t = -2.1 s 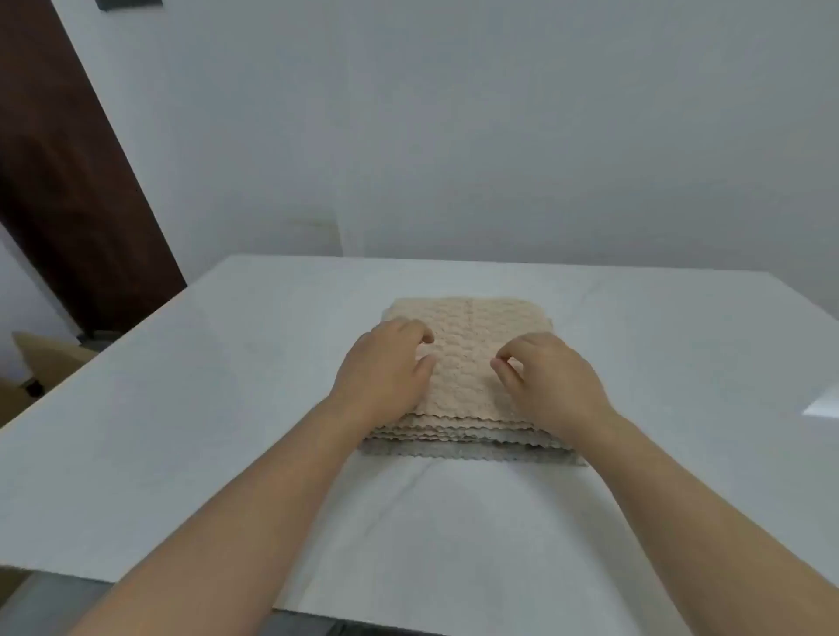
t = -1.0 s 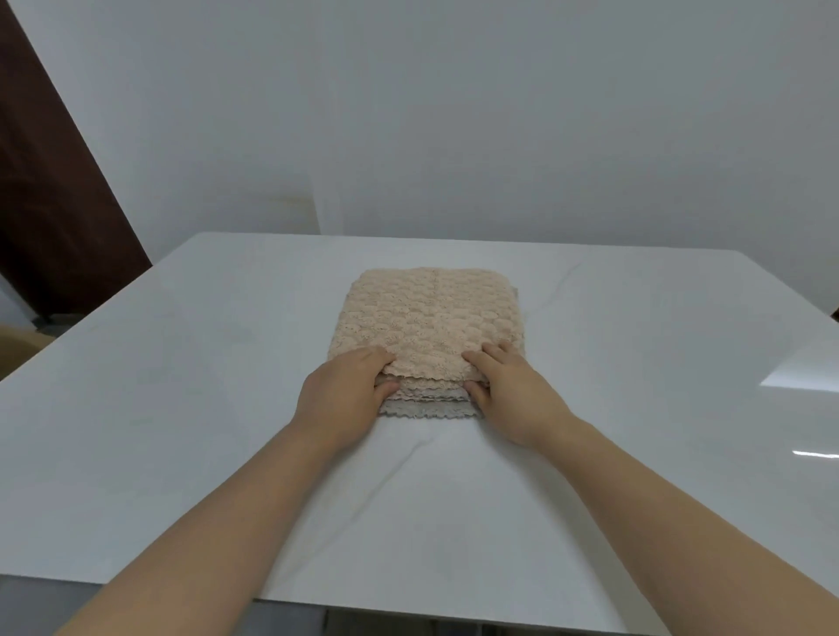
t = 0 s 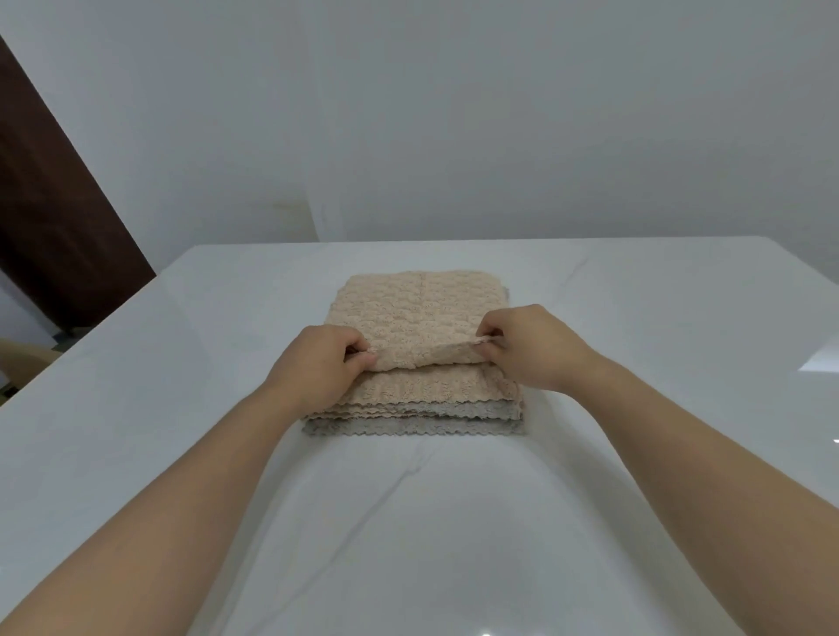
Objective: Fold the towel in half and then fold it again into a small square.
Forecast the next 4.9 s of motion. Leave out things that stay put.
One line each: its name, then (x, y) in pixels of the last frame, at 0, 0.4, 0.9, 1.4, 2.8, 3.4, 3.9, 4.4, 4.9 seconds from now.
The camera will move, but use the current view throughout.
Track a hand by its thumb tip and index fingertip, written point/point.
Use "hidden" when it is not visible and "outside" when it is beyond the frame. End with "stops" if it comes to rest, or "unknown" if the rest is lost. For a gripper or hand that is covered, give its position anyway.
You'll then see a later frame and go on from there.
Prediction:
beige textured towel: (419, 319) (424, 313) (425, 357) (415, 380) (424, 402) (498, 412) (605, 485) (624, 498) (607, 467)
left hand: (373, 353)/(367, 361) (377, 331)/(378, 339) (414, 435)/(405, 391) (349, 426)/(368, 424) (352, 427)/(371, 421) (454, 456)/(456, 420) (544, 524)/(553, 490) (579, 544)/(560, 496) (556, 411)/(545, 401)
right hand: (479, 342)/(481, 344) (503, 323)/(489, 321) (496, 375)/(497, 378) (474, 426)/(484, 412) (476, 430)/(468, 395) (560, 441)/(555, 411) (705, 530)/(651, 491) (670, 490)/(656, 475) (669, 406)/(654, 388)

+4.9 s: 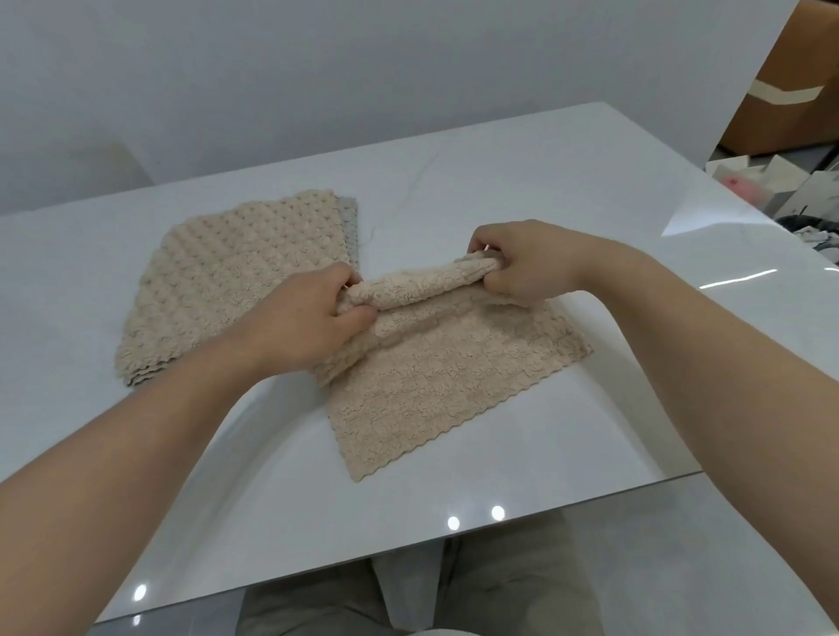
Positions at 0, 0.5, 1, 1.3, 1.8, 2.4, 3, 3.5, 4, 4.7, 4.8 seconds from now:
beige textured towel: (439, 348) (428, 336) (420, 327) (435, 348) (441, 358) (439, 362) (441, 362) (394, 395) (380, 404) stops
left hand: (377, 306)/(366, 299) (345, 280)/(328, 266) (329, 276)/(301, 268) (326, 310)/(332, 292) (371, 425)/(374, 422) (400, 446)/(380, 441) (397, 440)/(377, 444) (333, 470)/(297, 475) (323, 478)/(277, 486) (364, 385)/(356, 337) (363, 386)/(354, 338)
right hand: (486, 276)/(473, 263) (442, 247)/(475, 239) (466, 210)/(478, 217) (512, 238)/(501, 241) (543, 317)/(536, 302) (553, 346)/(542, 329) (553, 353)/(548, 329) (491, 398)/(496, 377) (504, 411)/(497, 408) (376, 389)/(372, 347) (378, 386)/(375, 341)

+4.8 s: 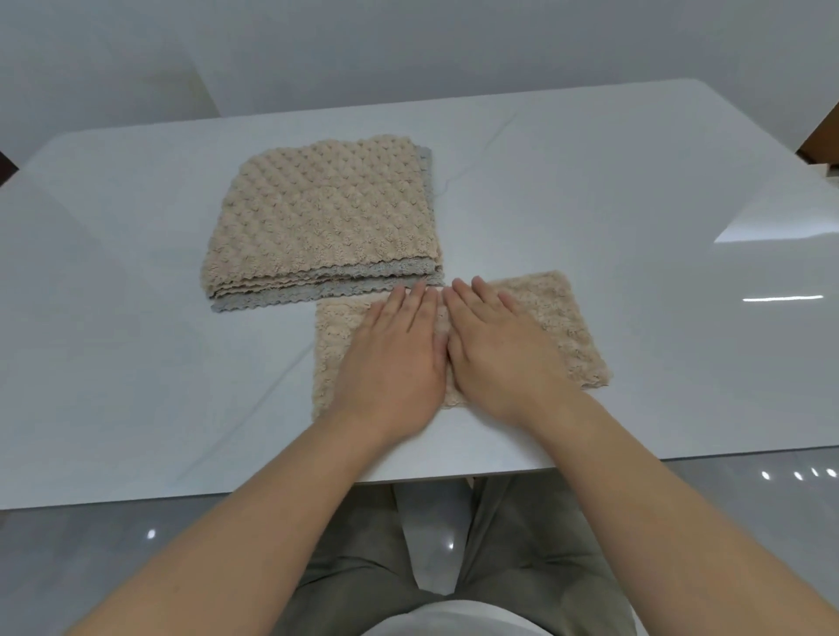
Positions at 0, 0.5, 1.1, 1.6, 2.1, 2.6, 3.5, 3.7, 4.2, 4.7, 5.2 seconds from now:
beige textured towel: (456, 348) (444, 350) (462, 344) (466, 343) (488, 338) (498, 336) (489, 339) (455, 358) (427, 357) (428, 335) (425, 346)
left hand: (441, 325)/(432, 281) (374, 337)/(344, 293) (499, 350)/(447, 266) (504, 354)/(452, 280) (533, 354)/(473, 277) (528, 375)/(485, 264) (528, 381)/(487, 272) (459, 290)/(446, 237) (442, 304)/(437, 284) (406, 301)/(398, 280) (368, 311)/(368, 290)
right hand: (455, 328)/(450, 287) (513, 307)/(534, 270) (566, 279)/(598, 297) (531, 281)/(569, 287) (552, 248)/(576, 249) (561, 237)/(591, 241) (472, 237)/(499, 213) (473, 282)/(505, 212) (441, 355)/(449, 300) (451, 410)/(435, 386) (426, 407)/(383, 391)

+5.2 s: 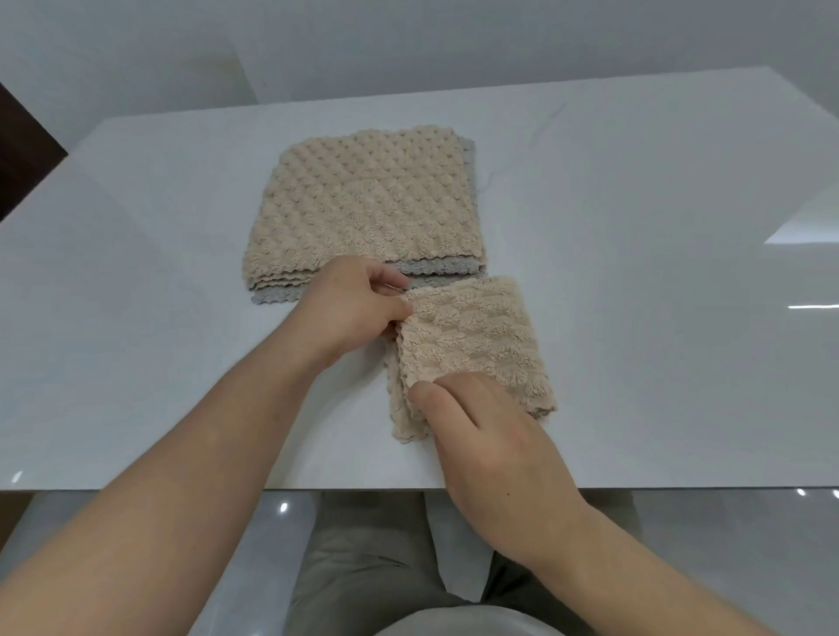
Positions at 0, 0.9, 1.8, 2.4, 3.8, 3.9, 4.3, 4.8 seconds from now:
beige textured towel: (469, 350) (455, 349) (464, 339) (442, 324) (476, 303) (473, 292) (476, 293) (484, 288)
left hand: (408, 310)/(410, 288) (395, 308)/(394, 299) (426, 275)/(419, 248) (417, 228)/(413, 226) (422, 201)/(412, 230) (425, 191)/(416, 221) (423, 217)/(421, 266) (428, 215)/(416, 239)
right hand: (471, 416)/(426, 397) (435, 409)/(413, 418) (494, 270)/(496, 232) (493, 294)/(506, 311) (534, 232)/(546, 223) (527, 237)/(497, 256) (533, 226)/(526, 264) (537, 231)/(543, 265)

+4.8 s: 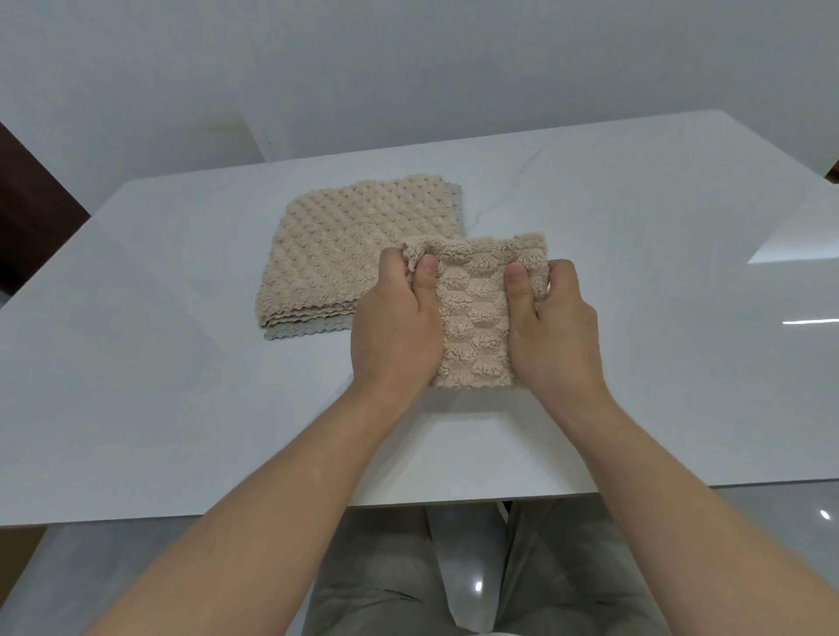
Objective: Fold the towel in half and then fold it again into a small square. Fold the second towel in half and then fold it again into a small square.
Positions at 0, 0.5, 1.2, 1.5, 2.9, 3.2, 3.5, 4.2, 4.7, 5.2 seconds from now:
beige textured towel: (475, 312) (510, 330) (579, 307) (590, 307) (577, 305) (586, 227) (578, 175) (576, 169) (554, 160) (568, 165)
left hand: (423, 253)/(414, 274) (480, 287)/(443, 263) (557, 292)/(541, 258) (554, 268)/(547, 221) (506, 259)/(510, 260) (538, 191)/(527, 186) (544, 143)/(523, 135) (564, 159)/(551, 150) (517, 173)/(516, 179) (382, 232)/(382, 212)
right hand: (518, 262)/(526, 291) (556, 276)/(564, 277) (611, 273)/(602, 257) (629, 223)/(628, 204) (610, 254)/(623, 259) (628, 183)/(635, 181) (614, 135)/(624, 131) (600, 154)/(592, 151) (579, 141)/(566, 142) (466, 219)/(455, 239)

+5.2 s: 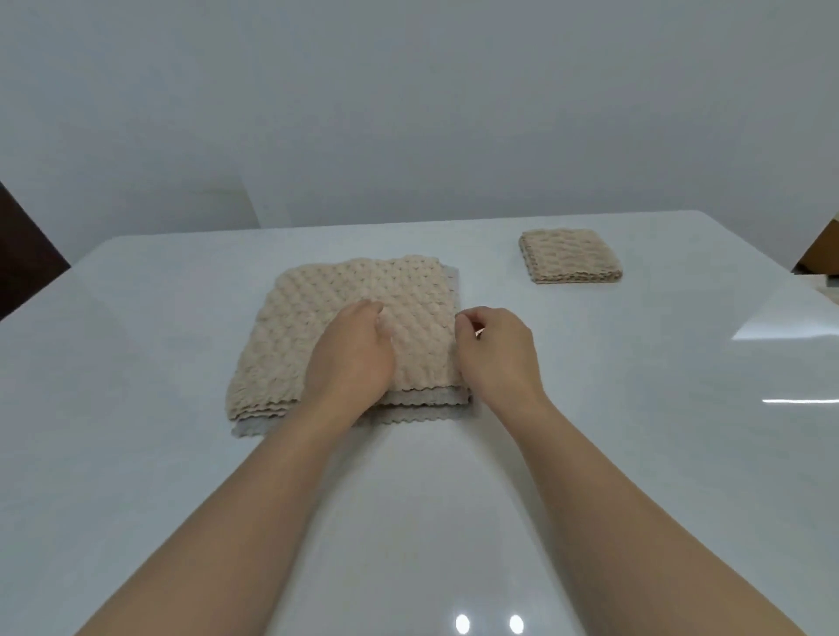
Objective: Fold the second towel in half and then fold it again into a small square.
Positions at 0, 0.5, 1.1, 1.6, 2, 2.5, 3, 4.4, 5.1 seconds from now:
beige textured towel: (347, 299) (347, 299) (370, 321) (367, 325) (371, 327) (372, 324) (362, 310) (365, 344) (354, 344)
left hand: (378, 322)/(378, 299) (258, 337)/(264, 334) (261, 340)/(270, 320) (279, 328)/(277, 296) (290, 341)/(292, 300) (277, 328)/(288, 310) (280, 298)/(276, 328) (302, 357)/(298, 301) (296, 322)/(258, 352)
right hand: (468, 314)/(455, 332) (455, 320)/(449, 338) (451, 332)/(448, 332) (448, 312)/(443, 307) (453, 338)/(419, 305) (445, 331)/(427, 303) (437, 314)/(451, 337) (409, 344)/(415, 334) (399, 366)/(414, 359)

